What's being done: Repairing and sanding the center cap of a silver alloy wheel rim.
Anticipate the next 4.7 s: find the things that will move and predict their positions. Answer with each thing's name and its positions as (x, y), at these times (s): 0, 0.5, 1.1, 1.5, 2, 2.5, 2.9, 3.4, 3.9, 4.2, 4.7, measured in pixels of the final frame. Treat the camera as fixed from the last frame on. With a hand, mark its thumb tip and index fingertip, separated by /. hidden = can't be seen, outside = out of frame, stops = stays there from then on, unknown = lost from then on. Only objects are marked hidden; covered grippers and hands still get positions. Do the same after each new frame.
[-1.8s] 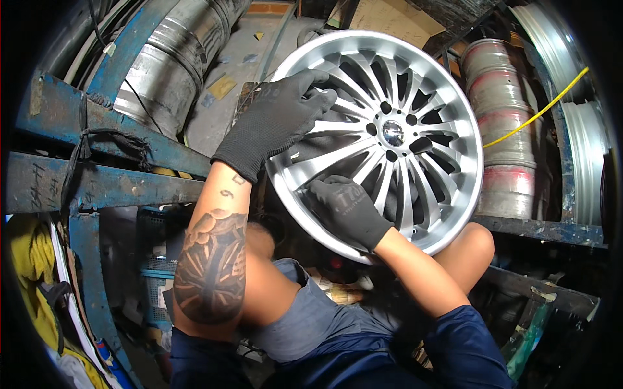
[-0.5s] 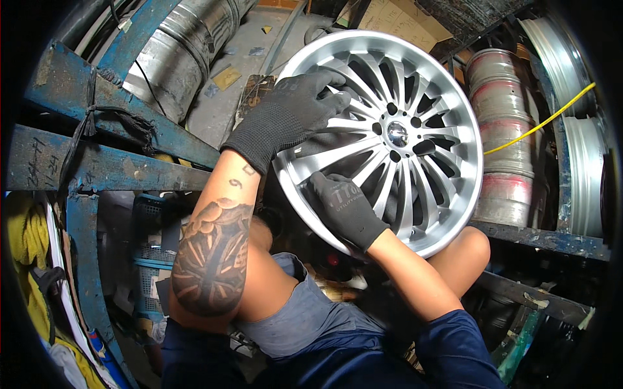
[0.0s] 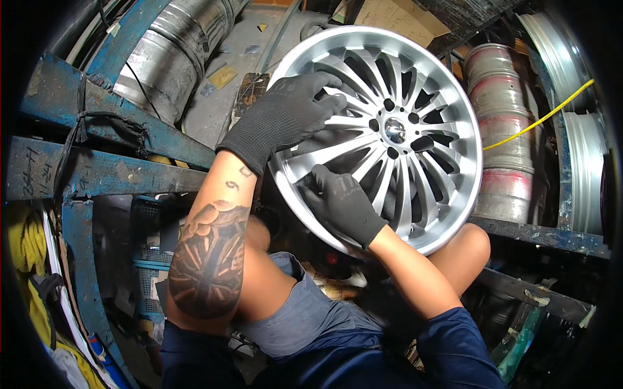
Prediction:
small folded gray sandpaper piece: hidden hidden (385, 155) (402, 146) (416, 143) (415, 150) (409, 153) (409, 153) hidden hidden hidden
left hand: (341, 101)/(330, 84) (350, 111)/(340, 100) (376, 159)/(364, 158) (392, 154)/(389, 143) (409, 153)/(408, 141) (410, 161)/(412, 133) (406, 160)/(414, 147) (412, 159)/(403, 153) (404, 145)/(386, 151) (397, 139)/(392, 141) (418, 147)/(419, 168)
right hand: (307, 188)/(315, 185) (321, 183)/(323, 177) (396, 161)/(394, 149) (413, 150)/(406, 140) (427, 144)/(420, 135) (424, 148)/(424, 140) (404, 161)/(406, 152) (404, 169)/(408, 154) (402, 161)/(424, 124) (405, 182)/(404, 150) (426, 173)/(432, 161)

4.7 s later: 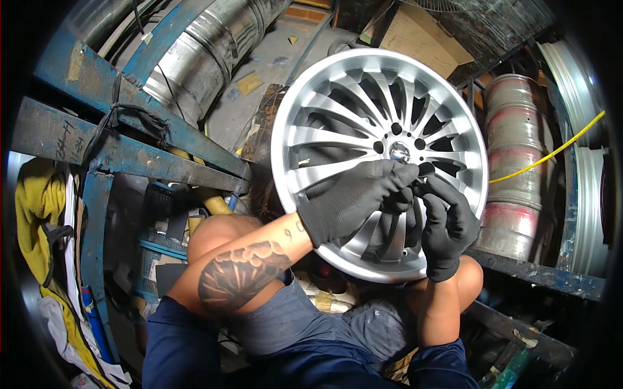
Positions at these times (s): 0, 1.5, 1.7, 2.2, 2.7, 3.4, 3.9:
left hand: (412, 171)/(413, 191) (449, 218)/(453, 172) (445, 245)/(450, 226) (445, 239)/(442, 234) (473, 245)/(471, 238) (472, 245)/(471, 241) (474, 244)/(472, 244)
right hand: (418, 197)/(426, 186) (381, 189)/(378, 172) (316, 201)/(317, 194) (311, 204)/(313, 198) (307, 207)/(311, 201) (310, 209)/(311, 202) (314, 212)/(311, 202)

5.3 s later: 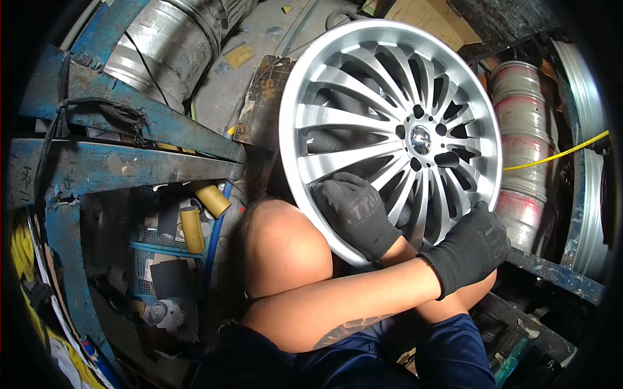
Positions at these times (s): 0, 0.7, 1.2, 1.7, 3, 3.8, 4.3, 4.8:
right hand: (326, 200)/(329, 193) (326, 204)/(323, 193) (328, 207)/(319, 192) (324, 208)/(320, 194) (320, 203)/(316, 184) (326, 200)/(323, 185) stops

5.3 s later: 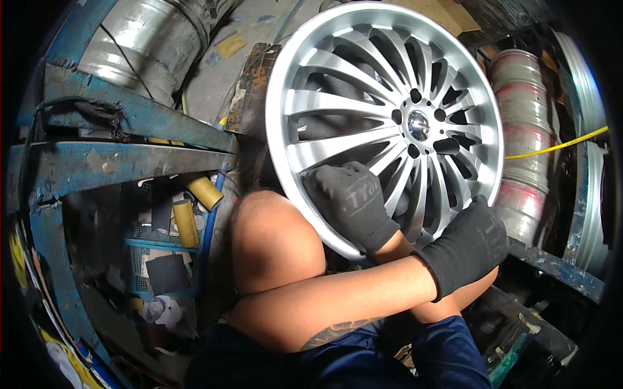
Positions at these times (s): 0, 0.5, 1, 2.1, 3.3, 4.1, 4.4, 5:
small folded gray sandpaper piece: hidden hidden hidden (408, 159) (418, 210) (448, 152) (458, 143) (452, 145)
left hand: (484, 246)/(479, 242) (485, 246)/(477, 245) (485, 249)/(482, 246) (449, 264)/(454, 242) (290, 156)/(280, 141) (440, 167)/(436, 150) (459, 159)/(457, 135) (448, 154)/(429, 130)
right hand: (314, 187)/(320, 182) (313, 184)/(321, 182) (318, 184)/(326, 182) (418, 168)/(422, 157) (428, 241)/(428, 229) (453, 208)/(460, 186) (454, 181)/(466, 158) (445, 183)/(452, 167)

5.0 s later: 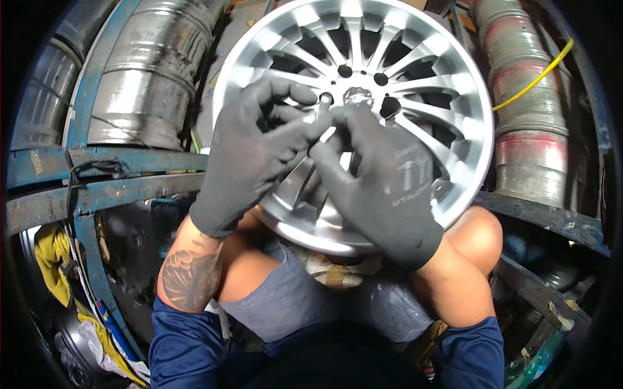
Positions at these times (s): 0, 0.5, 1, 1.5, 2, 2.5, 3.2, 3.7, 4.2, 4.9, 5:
curled yellow-backed sandpaper sheet: (390, 107) (390, 107) (395, 105) (386, 109) (383, 106) (386, 104) (364, 103) (381, 93) (361, 117) (361, 150) (383, 144)
left hand: (323, 117)/(308, 102) (317, 142)/(319, 125) (391, 122)/(385, 113) (382, 108)/(376, 121) (379, 102)/(375, 109) (363, 77)/(364, 84) (344, 79)/(347, 82) (314, 98)/(294, 83) (147, 224)/(144, 216) (363, 117)/(355, 111) (373, 123)/(366, 115)
right hand: (323, 147)/(325, 127) (395, 164)/(392, 145) (402, 114)/(404, 99) (393, 114)/(398, 103) (390, 111)/(391, 109) (409, 88)/(395, 71) (372, 92)/(376, 85) (414, 79)/(399, 61) (383, 107)/(367, 86) (388, 127)/(376, 110) (392, 122)/(383, 107)

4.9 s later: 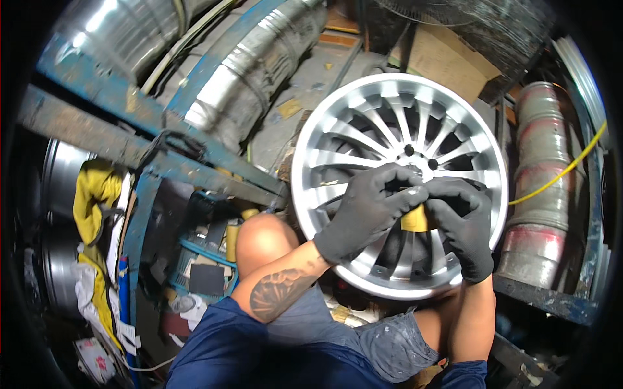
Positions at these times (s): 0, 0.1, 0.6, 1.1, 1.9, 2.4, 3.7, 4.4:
curled yellow-backed sandpaper sheet: (416, 216) (430, 216) (426, 233) (414, 232) (410, 222) (416, 223) (419, 208) (406, 191)
left hand: (425, 196)/(418, 189) (428, 201)/(423, 193) (425, 211)/(422, 203) (419, 209)/(417, 198) (401, 207)/(404, 195) (415, 202)/(407, 193) (416, 200)/(409, 190) (412, 189)/(397, 162)
right hand: (435, 205)/(431, 192) (439, 203)/(436, 191) (432, 215)/(434, 196) (430, 210)/(423, 198) (422, 210)/(416, 198) (426, 202)/(421, 195) (433, 193)/(417, 197) (429, 194)/(410, 199)

